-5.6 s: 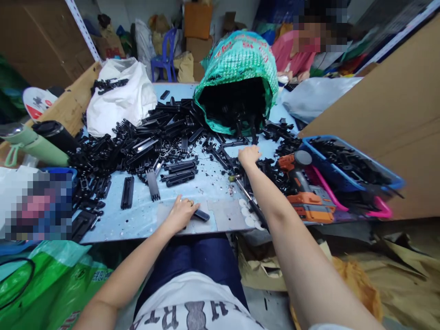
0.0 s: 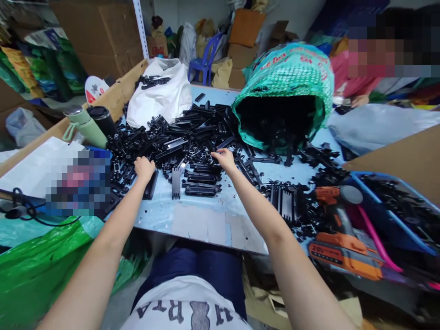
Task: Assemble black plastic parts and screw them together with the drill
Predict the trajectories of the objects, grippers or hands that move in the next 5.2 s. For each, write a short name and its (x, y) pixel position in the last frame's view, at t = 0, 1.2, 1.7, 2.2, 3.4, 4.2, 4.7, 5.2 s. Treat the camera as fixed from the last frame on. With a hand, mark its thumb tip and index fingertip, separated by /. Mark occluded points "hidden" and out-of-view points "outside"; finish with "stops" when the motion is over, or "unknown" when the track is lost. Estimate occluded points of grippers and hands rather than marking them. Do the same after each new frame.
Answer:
black plastic stand body: (221, 147) (227, 216) (220, 213) (211, 214) (200, 218) (205, 218) stops
long black plastic arm: hidden (259, 176) (259, 176) (253, 172) (229, 226) (236, 231) stops
short black plastic arm: (142, 166) (211, 208) hidden hidden hidden hidden hidden hidden
left hand: (152, 162)/(146, 162) (213, 212)/(217, 200) (211, 204)/(217, 192) (206, 215)/(216, 204) (217, 237)/(212, 221) (216, 161)/(213, 160) (185, 207)/(186, 210) (193, 210)/(193, 211)
right hand: (212, 154)/(217, 153) (224, 213)/(218, 198) (222, 212)/(223, 192) (241, 174)/(242, 169) (221, 232)/(226, 227) (262, 171)/(261, 172) (258, 181)/(256, 173) (253, 175)/(252, 173)

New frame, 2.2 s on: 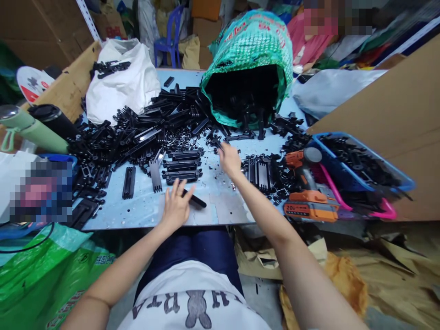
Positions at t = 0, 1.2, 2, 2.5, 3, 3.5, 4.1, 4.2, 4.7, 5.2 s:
black plastic stand body: (195, 199) (186, 205) (190, 204) (190, 204) (192, 202) (192, 203) (196, 204) (196, 203) (200, 205) (217, 263)
long black plastic arm: (229, 151) (212, 207) (220, 210) (220, 210) (220, 210) (220, 210) (218, 210) (218, 211) (217, 207) hidden
left hand: (189, 201)/(196, 189) (202, 219)/(196, 205) (192, 146)/(189, 146) (167, 198)/(169, 200) (176, 200)/(176, 200) (175, 204)/(179, 199) (197, 214)/(200, 202) (190, 217)/(194, 202) (200, 204)/(190, 204) (198, 269)/(215, 233)
right hand: (217, 155)/(218, 150) (205, 214)/(209, 208) (238, 149)/(238, 150) (236, 159)/(233, 152) (230, 154)/(230, 153) (211, 193)/(210, 190) (209, 215)/(206, 203) (210, 218)/(206, 203) (216, 214)/(226, 206) (204, 212)/(194, 205)

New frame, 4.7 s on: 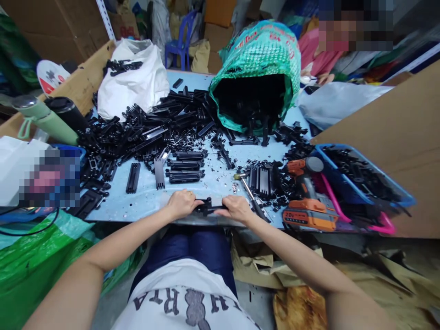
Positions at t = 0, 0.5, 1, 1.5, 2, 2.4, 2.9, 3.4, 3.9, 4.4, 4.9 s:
black plastic stand body: (201, 204) (214, 260) (186, 191) (182, 189) stops
black plastic stand body: (159, 173) (159, 173) (155, 173) (176, 202) (218, 203) (211, 206) (208, 203) (196, 206) (189, 203) (189, 205) (193, 203)
long black plastic arm: (224, 154) (224, 154) (224, 154) (224, 154) (224, 154) (224, 154) (224, 154) (224, 154) (218, 179) (212, 212) (214, 210)
short black plastic arm: hidden hidden hidden (111, 175) (187, 193) (195, 198) hidden hidden hidden hidden hidden
left hand: (201, 203)/(191, 202) (198, 262)/(216, 230) (161, 186)/(160, 182) (114, 179)/(114, 177) (191, 198)/(193, 193) (198, 202)/(200, 191) (194, 198)/(198, 185) (188, 209)/(195, 193) (188, 207)/(195, 199) (203, 220)/(197, 202) (212, 212)/(208, 194)
right hand: (216, 213)/(226, 207) (205, 210)/(196, 203) (155, 173)/(155, 175) (180, 208)/(174, 199) (214, 198)/(221, 186) (205, 199)/(200, 186) (205, 198)/(202, 181) (217, 155)/(217, 151) (216, 185)/(221, 179) (209, 216)/(211, 212) (212, 214)/(216, 209)

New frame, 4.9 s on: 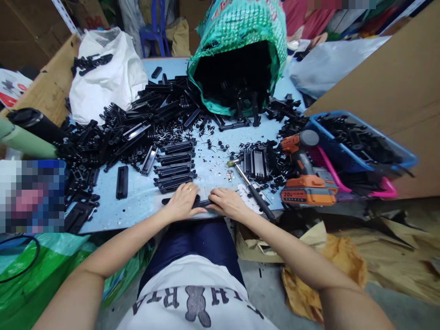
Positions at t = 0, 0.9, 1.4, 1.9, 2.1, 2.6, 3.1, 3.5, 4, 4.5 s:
black plastic stand body: (186, 199) (188, 199) (190, 200) (190, 200) (195, 197) (192, 205) (194, 203) (193, 200) (193, 212) (212, 241)
long black plastic arm: (210, 202) (218, 207) (218, 207) (214, 210) (213, 203) (210, 208) (215, 201) (215, 197) (211, 211) hidden
left hand: (207, 205)/(201, 187) (167, 190)/(165, 196) (174, 197)/(173, 195) (181, 207)/(182, 194) (198, 207)/(195, 193) (190, 197)/(183, 203) (189, 192)/(182, 199) (188, 190)/(180, 197) (186, 209)/(176, 211) (200, 253)/(203, 217)
right hand: (207, 207)/(211, 201) (219, 157)/(218, 154) (205, 197)/(208, 193) (203, 209)/(201, 201) (211, 209)/(213, 195) (200, 221)/(205, 196) (200, 212)/(196, 195) (196, 207)/(198, 193) (210, 228)/(220, 210) unknown

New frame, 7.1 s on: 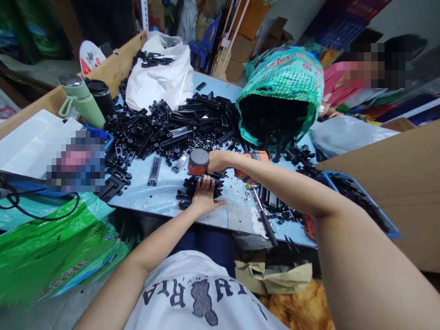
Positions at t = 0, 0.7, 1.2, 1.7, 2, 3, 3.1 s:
orange cordless drill: (219, 163) (213, 186) (241, 166) (253, 156) (255, 162) (253, 189) (253, 190)
left hand: (225, 202)/(213, 181) (225, 201)/(216, 183) (220, 189)/(212, 174) (213, 174)/(211, 163) (212, 173)/(211, 162) (211, 211)/(210, 190) (211, 210)/(210, 191)
right hand: (209, 175)/(210, 172) (203, 197)/(204, 190) (229, 171)/(227, 167) (240, 163)/(239, 162) (243, 171)/(239, 169) (241, 199)/(240, 196) (240, 201)/(239, 197)

